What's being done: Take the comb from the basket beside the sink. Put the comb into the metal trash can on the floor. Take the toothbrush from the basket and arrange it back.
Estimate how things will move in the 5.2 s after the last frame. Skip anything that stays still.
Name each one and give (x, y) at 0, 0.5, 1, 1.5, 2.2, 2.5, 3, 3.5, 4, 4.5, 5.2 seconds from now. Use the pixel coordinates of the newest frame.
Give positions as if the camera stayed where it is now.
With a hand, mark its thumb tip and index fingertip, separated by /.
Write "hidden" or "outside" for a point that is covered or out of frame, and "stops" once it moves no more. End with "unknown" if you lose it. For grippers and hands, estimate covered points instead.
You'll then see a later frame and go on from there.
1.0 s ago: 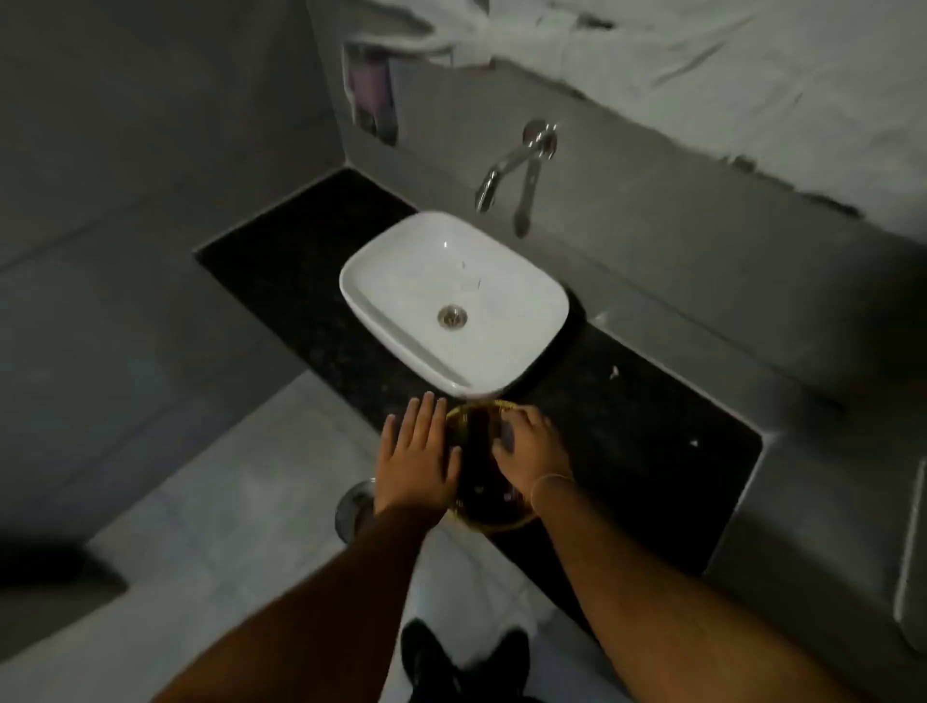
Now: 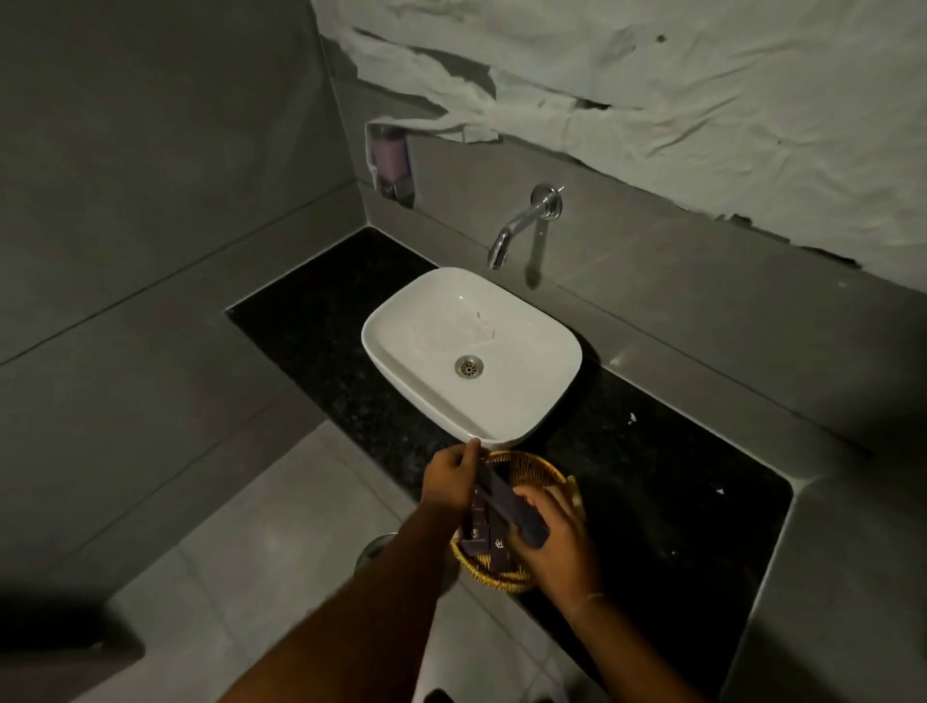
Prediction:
long dark cardboard box: (510, 503) (505, 471) (511, 454) (448, 442) (388, 523) (367, 578) (357, 611) (398, 567) stops
white toothbrush: hidden hidden hidden hidden (487, 535) (478, 498) (467, 501) (485, 549) (476, 530) (523, 546) (524, 532)
small red and blue toothpaste tube: hidden hidden hidden hidden hidden hidden (494, 530) (509, 581) (514, 560) (543, 519) (555, 535)
left hand: (474, 442)/(486, 469) (480, 420)/(504, 441) (529, 469)/(526, 449) (534, 482)/(489, 451) (425, 538)/(416, 522) (365, 577)/(355, 574) (351, 584)/(348, 608) (370, 577)/(356, 581) (412, 546)/(419, 532) (503, 539)/(521, 528) (518, 524)/(520, 534)
right hand: (515, 531)/(517, 495) (498, 503)/(509, 468) (539, 432)/(520, 441) (530, 474)/(513, 499) (505, 517)/(509, 552) (500, 512)/(500, 539) (476, 536)/(464, 547) (492, 592)/(487, 590) (499, 560)/(492, 580) (534, 517)/(527, 542) (559, 529)/(557, 538)

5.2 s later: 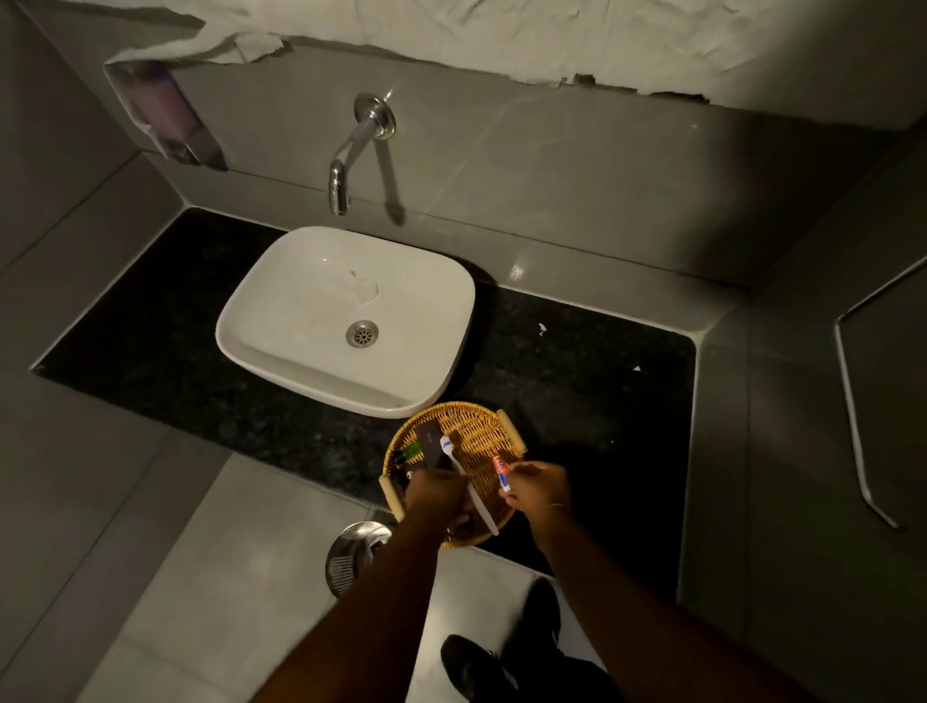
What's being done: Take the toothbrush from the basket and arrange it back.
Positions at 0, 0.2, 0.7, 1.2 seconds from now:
left hand: (462, 479)/(467, 489) (468, 476)/(472, 484) (463, 467)/(466, 481) (450, 456)/(435, 429)
right hand: (503, 468)/(504, 476) (500, 467)/(503, 473) (495, 464)/(508, 476) (476, 441)/(482, 432)

